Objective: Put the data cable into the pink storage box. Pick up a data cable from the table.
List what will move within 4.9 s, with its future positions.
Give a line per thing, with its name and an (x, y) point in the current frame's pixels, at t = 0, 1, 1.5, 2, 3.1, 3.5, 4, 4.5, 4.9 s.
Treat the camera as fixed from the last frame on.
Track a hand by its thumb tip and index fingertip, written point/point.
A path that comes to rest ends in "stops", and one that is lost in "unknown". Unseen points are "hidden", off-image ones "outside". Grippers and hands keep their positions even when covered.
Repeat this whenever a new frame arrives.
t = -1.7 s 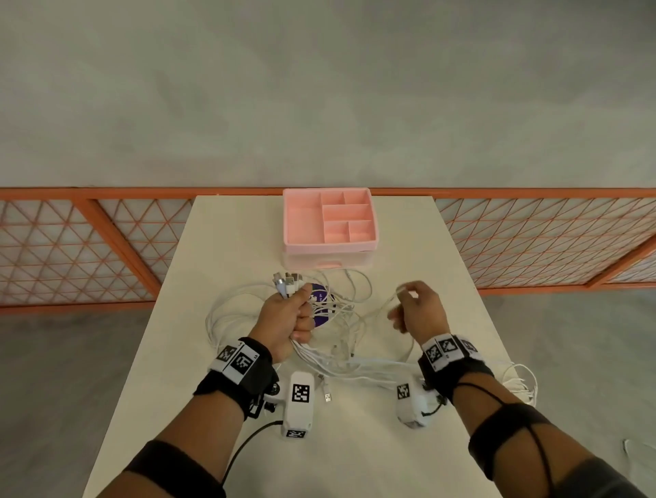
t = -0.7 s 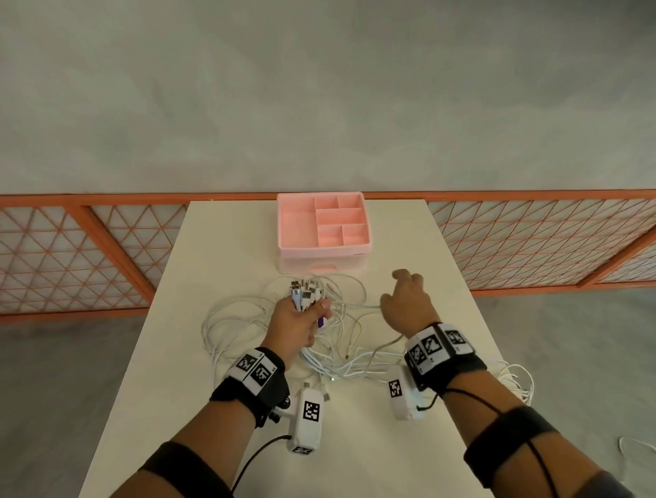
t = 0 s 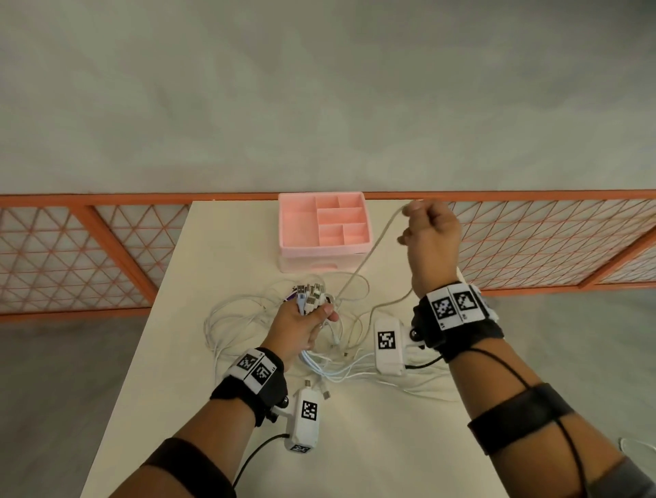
bundle of white data cables: (328, 371) (325, 373) (327, 369) (333, 362) (331, 311) (364, 334) (348, 373) (311, 413) (292, 431)
white data cable: (387, 226) (376, 227) (441, 295) hidden hidden hidden hidden hidden hidden
left hand: (332, 300)/(336, 314) (318, 302)/(321, 319) (299, 299)/(298, 312) (266, 297)/(267, 297) (236, 233)/(240, 252) (259, 272)/(258, 287) (268, 305)/(259, 322) (284, 335)/(272, 354) (281, 353)/(264, 372)
right hand: (416, 212)/(407, 213) (400, 213)/(389, 218) (488, 263)/(475, 257) (542, 316)/(566, 316) (415, 345)/(432, 359) (516, 338)/(519, 349) (494, 376)/(500, 376) (398, 342)/(390, 341) (299, 408)/(314, 390)

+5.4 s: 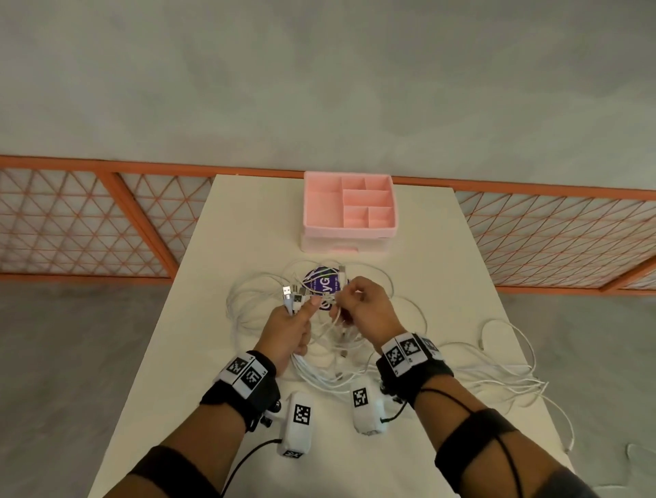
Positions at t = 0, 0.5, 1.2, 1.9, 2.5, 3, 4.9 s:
bundle of white data cables: (324, 381) (329, 362) (323, 339) (329, 341) (330, 355) (328, 356) (346, 336)
white data cable: (339, 306) (322, 297) (331, 307) (344, 294) (370, 290) (362, 248) hidden
left hand: (318, 297)/(299, 319) (319, 280)/(317, 309) (283, 269)/(289, 291) (301, 269)/(303, 278) (317, 297)/(314, 299) (315, 285)/(314, 293) (274, 258)/(281, 276)
right hand: (338, 298)/(342, 302) (318, 303)/(320, 307) (341, 307)/(340, 305) (347, 289)/(337, 296) (387, 288)/(381, 291) (386, 247)/(377, 250) unknown

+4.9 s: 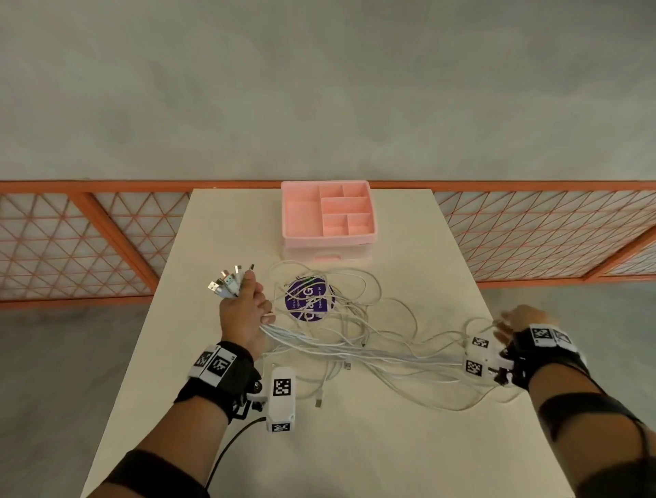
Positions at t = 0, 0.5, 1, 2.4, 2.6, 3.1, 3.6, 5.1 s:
bundle of white data cables: (328, 349) (314, 306) (337, 301) (320, 372) (316, 370) (320, 371) (307, 341) (309, 397)
left hand: (251, 274)/(258, 292) (289, 230)/(297, 254) (240, 213)/(250, 234) (319, 311)/(323, 320) (309, 322)/(319, 331) (315, 331)/(327, 333) (311, 289)/(308, 299) (298, 336)/(284, 343)

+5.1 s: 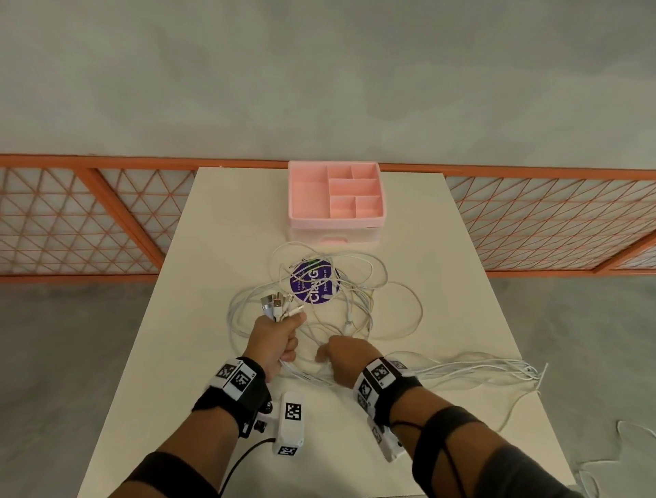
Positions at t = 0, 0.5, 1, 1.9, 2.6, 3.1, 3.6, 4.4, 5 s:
bundle of white data cables: (313, 377) (327, 354) (336, 347) (336, 346) (331, 335) (340, 346) (346, 333) (338, 346) (343, 344)
white data cable: hidden (357, 295) (366, 234) (334, 258) (329, 294) (396, 287) (348, 263) (370, 267) (430, 221)
left hand: (303, 317)/(289, 323) (291, 281)/(289, 300) (330, 275)/(336, 283) (326, 269)/(326, 285) (293, 263)/(303, 282) (311, 261)/(300, 283) (330, 265)/(337, 250) (332, 283)/(335, 288) (322, 276)/(323, 279)
right hand: (337, 365)/(319, 357) (353, 304)/(356, 310) (373, 217)/(378, 222) (343, 258)/(344, 266) (342, 301)/(334, 299) (404, 285)/(392, 277) (363, 275)/(356, 263) (370, 271)/(370, 252) (469, 213)/(452, 208)

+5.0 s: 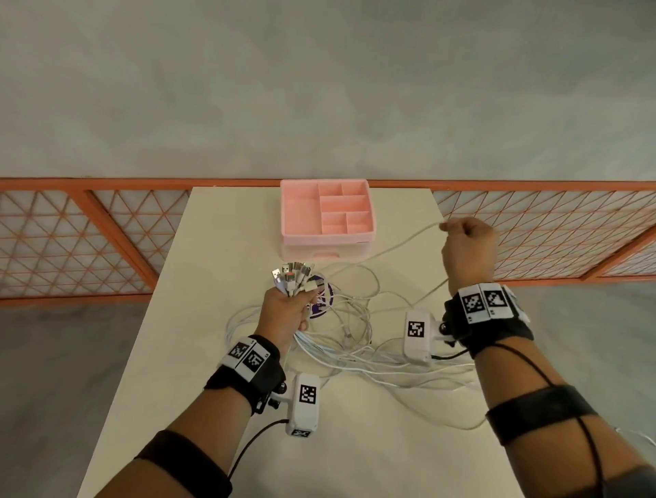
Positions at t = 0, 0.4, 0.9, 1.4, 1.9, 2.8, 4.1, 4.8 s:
bundle of white data cables: (336, 358) (339, 352) (330, 361) (332, 357) (327, 356) (329, 355) (349, 345) (341, 319)
white data cable: (415, 235) (342, 285) (424, 200) (335, 289) (396, 214) (343, 285) hidden hidden
left hand: (314, 291)/(315, 294) (333, 291)/(332, 295) (303, 299)/(305, 297) (319, 299)/(321, 300) (303, 295)/(304, 297) (318, 295)/(309, 301) (315, 259)/(326, 269) (263, 251)/(279, 258)
right hand: (451, 227)/(435, 223) (345, 282)/(347, 296) (469, 183)/(450, 190) (345, 292)/(332, 271) (420, 208)/(409, 218) (340, 284)/(342, 297) (441, 282)/(465, 277) (400, 346)/(414, 354)

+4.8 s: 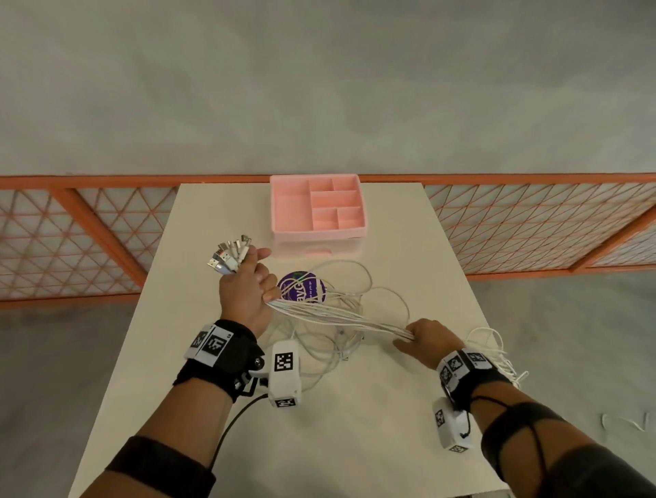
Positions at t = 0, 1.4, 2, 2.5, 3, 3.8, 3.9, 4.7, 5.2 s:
bundle of white data cables: (333, 316) (314, 387) (314, 384) (315, 383) (323, 370) (322, 362) (321, 358) (326, 369) (317, 363)
white data cable: hidden hidden (345, 340) (353, 333) (351, 302) (342, 274) (348, 263) (412, 262) (326, 274)
left hand: (253, 249)/(269, 255) (296, 304)/(289, 323) (296, 302)/(290, 321) (298, 298)/(293, 317) (306, 284)/(309, 301) (325, 286)/(325, 287) (326, 288)/(324, 289) (307, 303)/(308, 296) (316, 296)/(319, 293)
right hand: (393, 342)/(407, 349) (369, 327)/(357, 328) (365, 344)/(354, 346) (369, 338)/(361, 340) (359, 298)/(356, 297) (332, 282)/(335, 281) (332, 272)/(337, 269) (408, 191)/(409, 193) (330, 281)/(322, 280)

